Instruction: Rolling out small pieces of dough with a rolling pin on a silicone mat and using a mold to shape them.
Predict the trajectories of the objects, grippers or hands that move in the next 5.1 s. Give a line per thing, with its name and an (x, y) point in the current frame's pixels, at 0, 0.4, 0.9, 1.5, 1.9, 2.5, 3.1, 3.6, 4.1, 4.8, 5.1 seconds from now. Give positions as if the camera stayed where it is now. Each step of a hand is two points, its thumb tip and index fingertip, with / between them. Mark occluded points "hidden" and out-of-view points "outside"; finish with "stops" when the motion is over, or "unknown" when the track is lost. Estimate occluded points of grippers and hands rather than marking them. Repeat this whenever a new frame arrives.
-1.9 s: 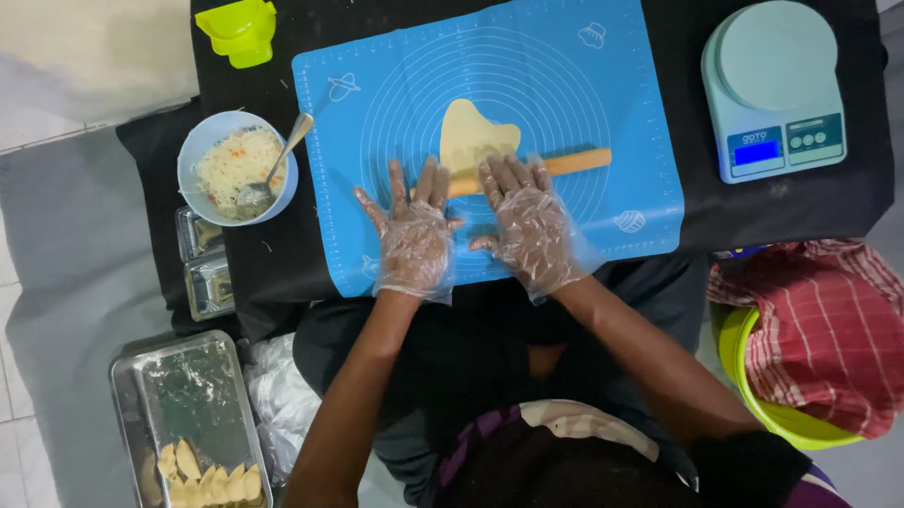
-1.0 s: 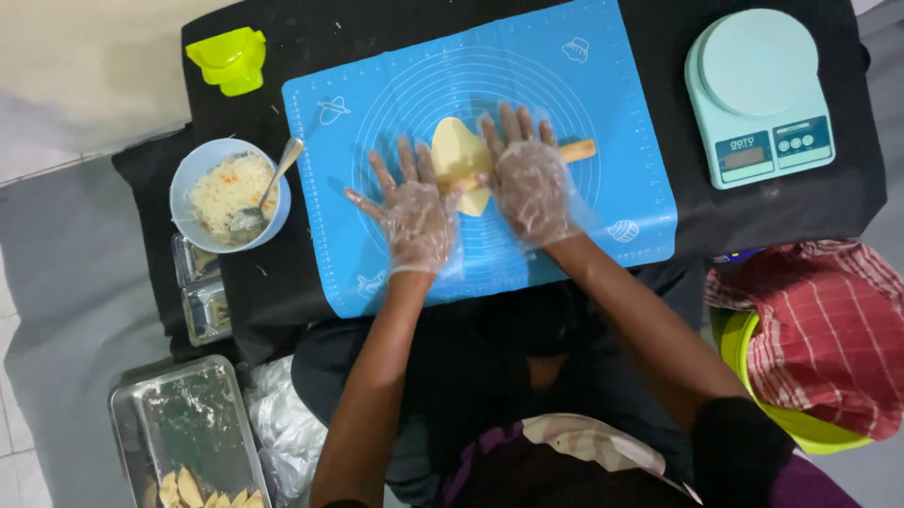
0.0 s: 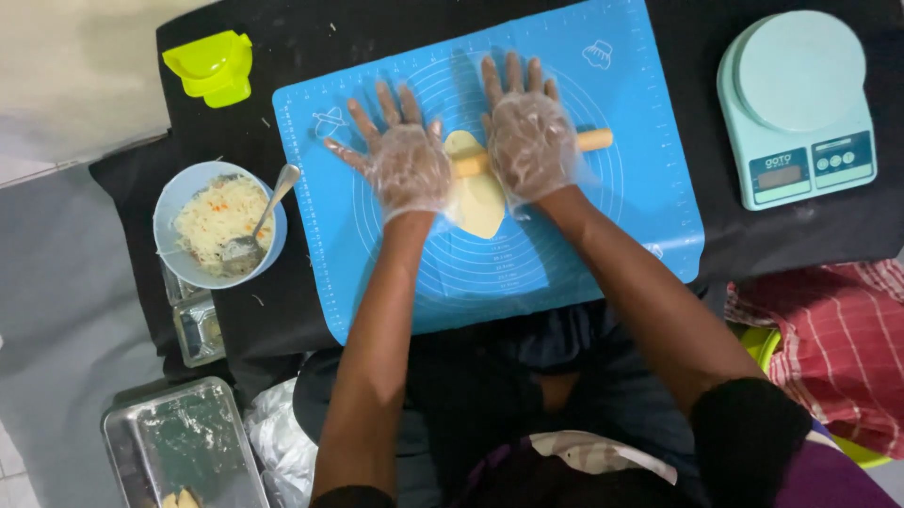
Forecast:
wooden rolling pin: (511, 158) (512, 158) (507, 133) (509, 121) (510, 144) (519, 190) (519, 205) (525, 227) (534, 182) (547, 143) (553, 161)
left hand: (436, 119)/(396, 81) (441, 123)/(393, 88) (424, 72)/(371, 43) (424, 47)/(359, 16) (431, 94)/(383, 61) (467, 220)/(427, 167) (471, 255)/(438, 201) (476, 270)/(446, 225) (474, 184)/(436, 141) (472, 100)/(435, 53) (493, 130)/(441, 81)
right hand: (488, 115)/(487, 57) (479, 119)/(486, 61) (472, 80)/(483, 13) (474, 60)/outside (460, 110)/(485, 41) (516, 230)/(512, 150) (527, 237)/(515, 180) (540, 240)/(535, 216) (553, 203)/(553, 170) (544, 101)/(515, 34) (531, 133)/(518, 78)

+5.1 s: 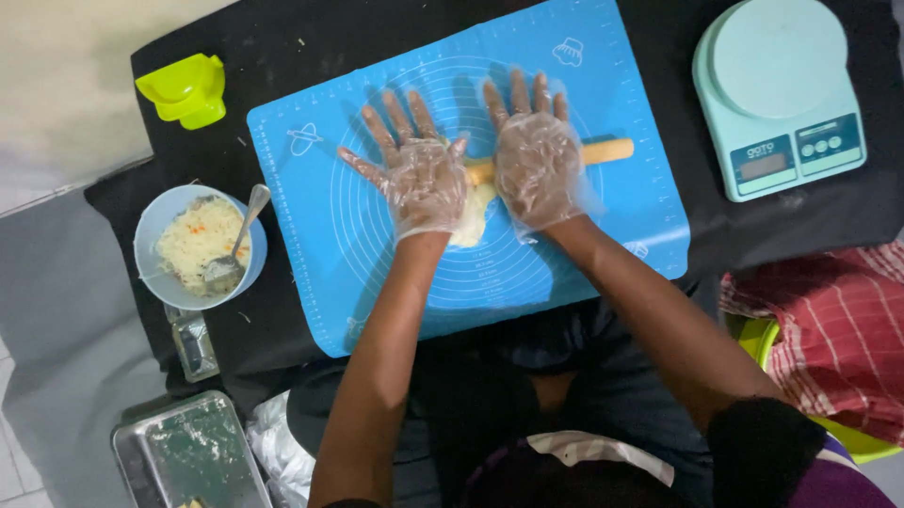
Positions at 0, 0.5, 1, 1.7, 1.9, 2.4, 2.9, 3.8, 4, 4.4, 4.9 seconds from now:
wooden rolling pin: (530, 164) (527, 152) (522, 134) (517, 126) (519, 134) (523, 178) (530, 218) (530, 250) (498, 234) (494, 213) (488, 209)
left hand: (467, 136)/(410, 90) (460, 102)/(400, 67) (449, 70)/(388, 38) (442, 52)/(386, 24) (447, 72)/(392, 39) (468, 173)/(420, 121) (478, 261)/(434, 205) (335, 290)/(376, 249) (433, 232)/(385, 196) (416, 187)/(370, 160) (427, 177)/(363, 149)
right hand: (507, 136)/(488, 83) (506, 112)/(486, 48) (498, 80)/(484, 14) (488, 67)/(476, 1) (485, 85)/(478, 21) (475, 193)/(488, 123) (513, 245)/(495, 201) (504, 256)/(492, 229) (475, 237)/(464, 204) (445, 200)/(434, 151) (431, 189)/(430, 132)

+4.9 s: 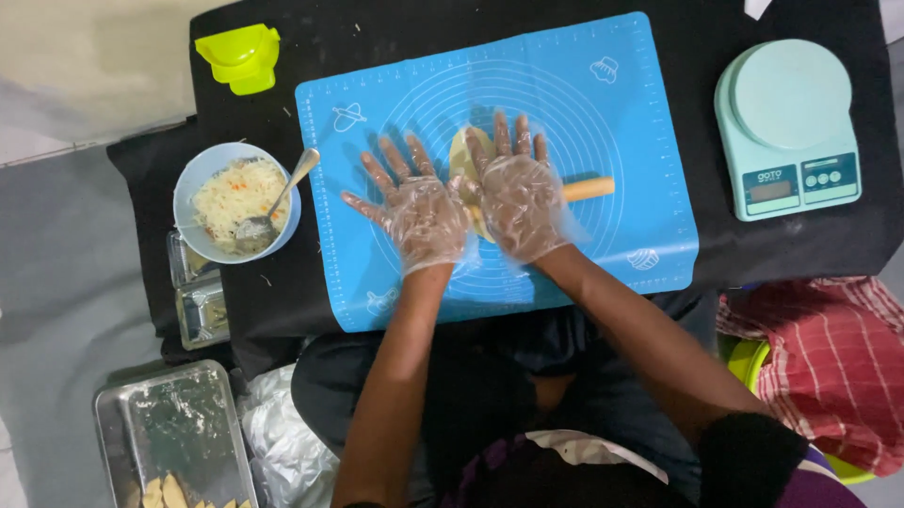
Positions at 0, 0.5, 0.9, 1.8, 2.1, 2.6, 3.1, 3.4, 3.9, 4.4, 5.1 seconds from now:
wooden rolling pin: (516, 205) (513, 194) (510, 176) (511, 170) (515, 179) (514, 172) (513, 166) (508, 149) (506, 150) (511, 144) (509, 124)
left hand: (463, 168)/(406, 133) (455, 157)/(401, 123) (451, 131)/(397, 101) (449, 118)/(394, 88) (456, 131)/(395, 98) (449, 121)/(394, 91) (444, 109)/(389, 79) (437, 90)/(385, 58) (437, 87)/(384, 55) (437, 68)/(386, 37) (462, 90)/(395, 19)
right hand: (464, 180)/(471, 126) (458, 164)/(472, 106) (459, 135)/(469, 79) (457, 123)/(475, 60) (451, 137)/(474, 80) (451, 129)/(474, 70) (453, 120)/(471, 61) (453, 95)/(473, 35) (446, 96)/(472, 35) (453, 84)/(470, 22) (457, 43)/outside

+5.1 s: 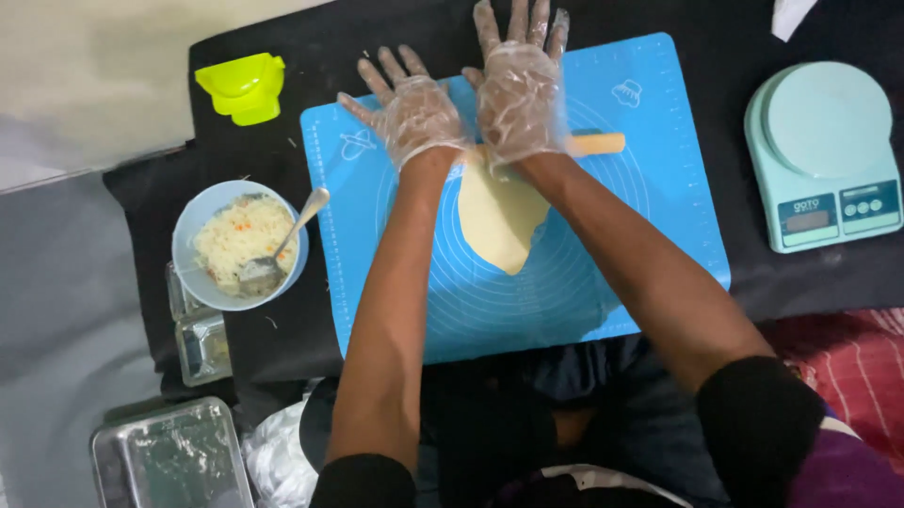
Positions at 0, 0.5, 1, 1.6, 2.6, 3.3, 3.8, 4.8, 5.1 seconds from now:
wooden rolling pin: (521, 151) (518, 137) (521, 176) (527, 209) (537, 239) (543, 243) (543, 249) (543, 215) (531, 215)
left hand: (471, 116)/(400, 45) (439, 58)/(389, 25) (471, 158)/(422, 115) (492, 233)/(447, 181) (503, 310)/(476, 257) (507, 304)/(480, 254) (516, 309)/(482, 262) (477, 264)/(469, 249) (490, 268)/(476, 236)
right hand: (467, 70)/(483, 1) (472, 76)/(489, 11) (475, 167)/(495, 105) (506, 227)/(511, 167) (527, 263)/(518, 225) (530, 269)/(522, 229) (535, 279)/(524, 239) (541, 212)/(545, 187) (537, 235)/(529, 198)

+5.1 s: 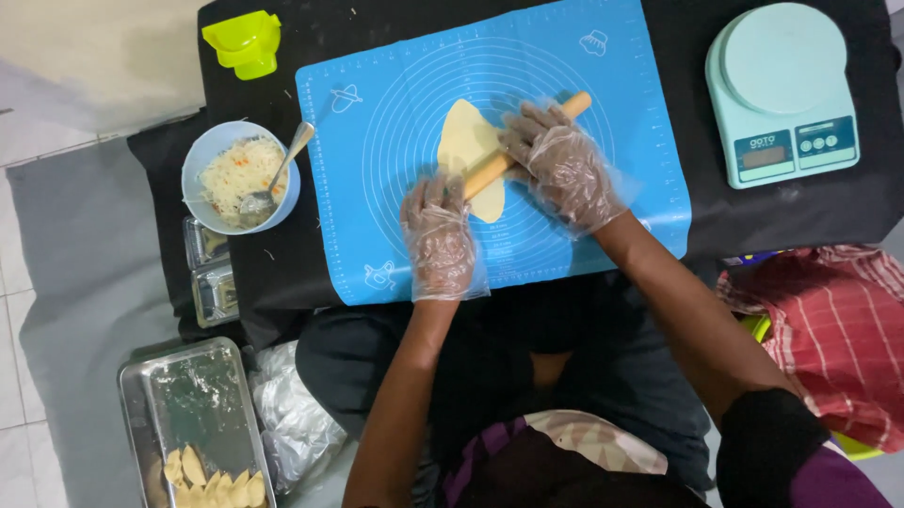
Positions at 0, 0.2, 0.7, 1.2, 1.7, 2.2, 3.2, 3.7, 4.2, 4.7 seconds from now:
wooden rolling pin: (508, 159) (508, 161) (512, 164) (508, 167) (526, 182) (535, 185) (511, 163) (507, 167) (514, 168) (544, 202)
left hand: (470, 209)/(457, 179) (484, 215)/(457, 172) (503, 227)/(472, 174) (503, 224)/(469, 171) (532, 260)/(506, 207) (483, 240)/(485, 206) (497, 227)/(466, 173) (496, 227)/(467, 180) (509, 227)/(476, 184) (506, 260)/(487, 222)
right hand: (516, 180)/(509, 145) (494, 196)/(484, 142) (504, 202)/(497, 139) (498, 204)/(493, 142) (538, 210)/(530, 170) (549, 165)/(541, 158) (497, 206)/(495, 129) (503, 213)/(492, 130) (510, 215)/(501, 136) (547, 200)/(537, 170)

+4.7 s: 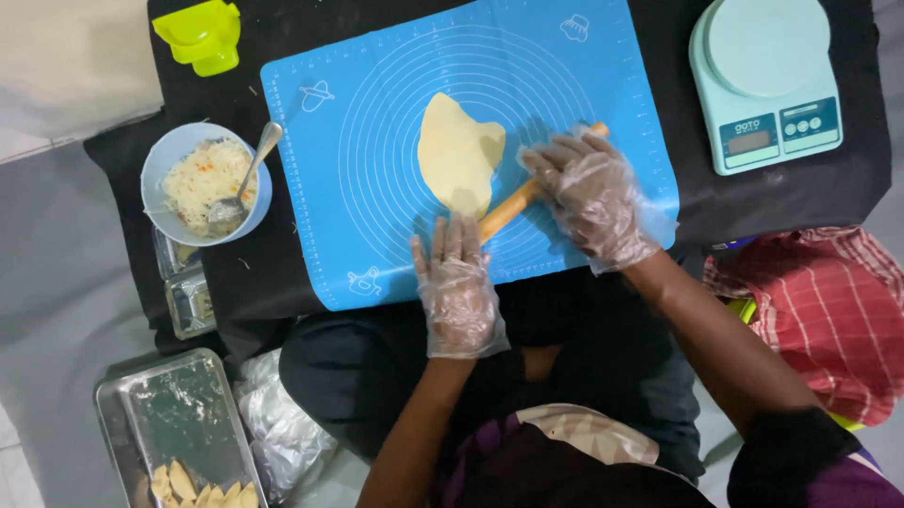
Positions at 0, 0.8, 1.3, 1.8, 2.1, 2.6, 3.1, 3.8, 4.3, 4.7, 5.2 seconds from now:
wooden rolling pin: (530, 192) (488, 158) (476, 128) (491, 155) (480, 119) (490, 148) (478, 116) (474, 101) (479, 103) (475, 114) (474, 88)
left hand: (493, 254)/(472, 216) (440, 200)/(429, 173) (424, 95)/(372, 58) (451, 152)/(401, 112) (427, 66)/(374, 25) (434, 127)/(391, 90) (429, 68)/(372, 27) (416, 34)/outside (421, 44)/(363, 3) (424, 65)/(364, 26) (412, 16)/outside
right hand: (533, 190)/(521, 159) (483, 154)/(483, 126) (427, 77)/(430, 10) (462, 124)/(460, 74) (434, 66)/outside (458, 120)/(460, 65) (440, 63)/outside (436, 36)/outside (433, 56)/outside (440, 77)/(447, 15) (432, 34)/outside

